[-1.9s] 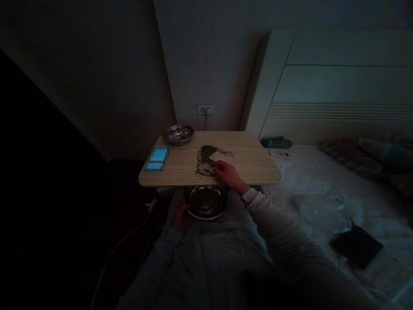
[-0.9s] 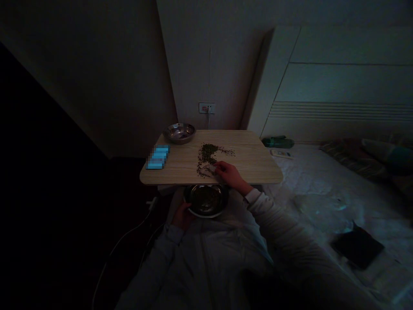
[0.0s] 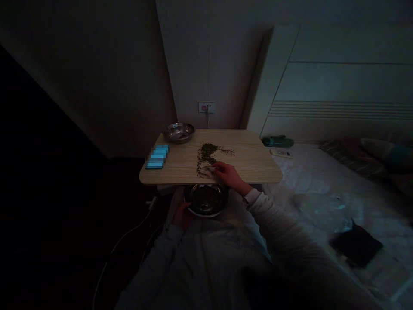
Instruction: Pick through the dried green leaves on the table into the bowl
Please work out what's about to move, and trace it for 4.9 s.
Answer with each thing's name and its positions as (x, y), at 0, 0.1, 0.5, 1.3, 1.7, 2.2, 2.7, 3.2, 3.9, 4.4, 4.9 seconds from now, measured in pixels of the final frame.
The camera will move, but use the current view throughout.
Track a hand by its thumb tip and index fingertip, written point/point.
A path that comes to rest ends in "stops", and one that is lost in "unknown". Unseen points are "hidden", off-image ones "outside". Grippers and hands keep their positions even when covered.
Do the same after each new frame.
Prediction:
small pink scraper: (208, 169) (207, 170) (208, 170) (201, 176) (204, 168) (205, 177) (207, 170) (200, 178) (205, 164) (220, 157) (232, 169)
right hand: (213, 171)/(210, 167) (213, 171)/(210, 168) (213, 171)/(209, 168) (209, 175)/(204, 171) (209, 170)/(205, 167) (214, 177)/(209, 172) (213, 171)/(210, 167) (210, 174)/(205, 171) (208, 167)/(206, 162) (226, 159)/(225, 157) (239, 170)/(237, 170)

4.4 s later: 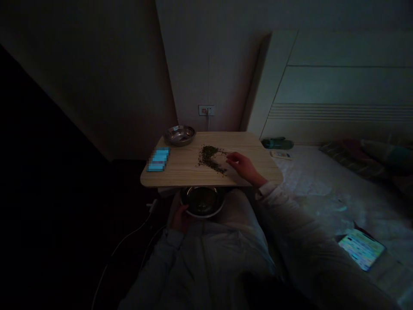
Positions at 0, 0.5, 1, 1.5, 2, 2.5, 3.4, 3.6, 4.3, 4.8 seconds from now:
steel bowl with green bits: (203, 201) (209, 204) (209, 205) (209, 205) (209, 204) (221, 204) (219, 206) (220, 206) (219, 205) (216, 204)
small pink scraper: (221, 159) (232, 172) (232, 173) (232, 174) (232, 175) (231, 179) (238, 175) (234, 181) (222, 170) (226, 163)
left hand: (189, 205)/(186, 195) (194, 207)/(194, 198) (194, 207)/(194, 199) (194, 207)/(193, 199) (195, 206)/(194, 199) (203, 204)/(204, 202) (202, 207)/(205, 203) (203, 206)/(205, 203) (201, 207)/(202, 203) (199, 206)/(200, 202)
right hand: (227, 161)/(226, 159) (240, 172)/(237, 172) (240, 174)/(236, 173) (239, 174)/(236, 174) (240, 174)/(235, 173) (239, 178)/(235, 177) (247, 177)/(243, 175) (245, 185)/(241, 184) (226, 174)/(224, 171) (233, 164)/(231, 162)

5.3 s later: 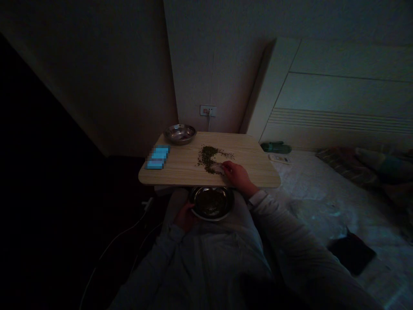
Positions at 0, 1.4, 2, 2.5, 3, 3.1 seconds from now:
small pink scraper: (218, 169) (213, 174) stops
right hand: (224, 169)/(221, 166) (218, 179)/(214, 176) stops

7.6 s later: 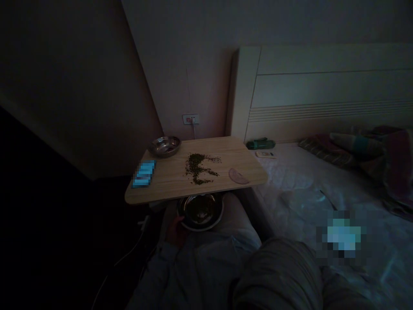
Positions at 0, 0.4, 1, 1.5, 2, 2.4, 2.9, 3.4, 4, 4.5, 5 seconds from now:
small pink scraper: (238, 177) (238, 177) (234, 176) (214, 181) (206, 182) stops

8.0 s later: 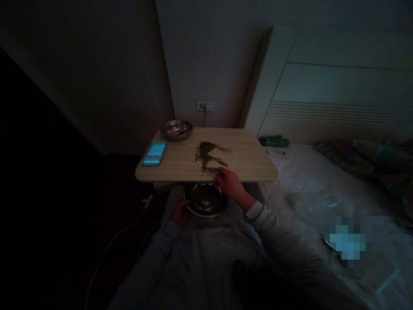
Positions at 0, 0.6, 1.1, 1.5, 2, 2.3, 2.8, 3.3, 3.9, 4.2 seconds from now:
small pink scraper: (212, 172) (210, 170) (216, 166) (214, 168) (210, 168) (209, 169) (208, 169) (205, 168) (202, 173) (202, 175)
right hand: (218, 176)/(213, 172) (216, 175)/(212, 171) (222, 170)/(219, 165) (217, 170)/(214, 165) (216, 171)/(212, 167) (215, 172)/(211, 168) (214, 171)/(210, 167) (211, 170)/(207, 167) (210, 176)/(203, 170) (210, 177)/(203, 172)

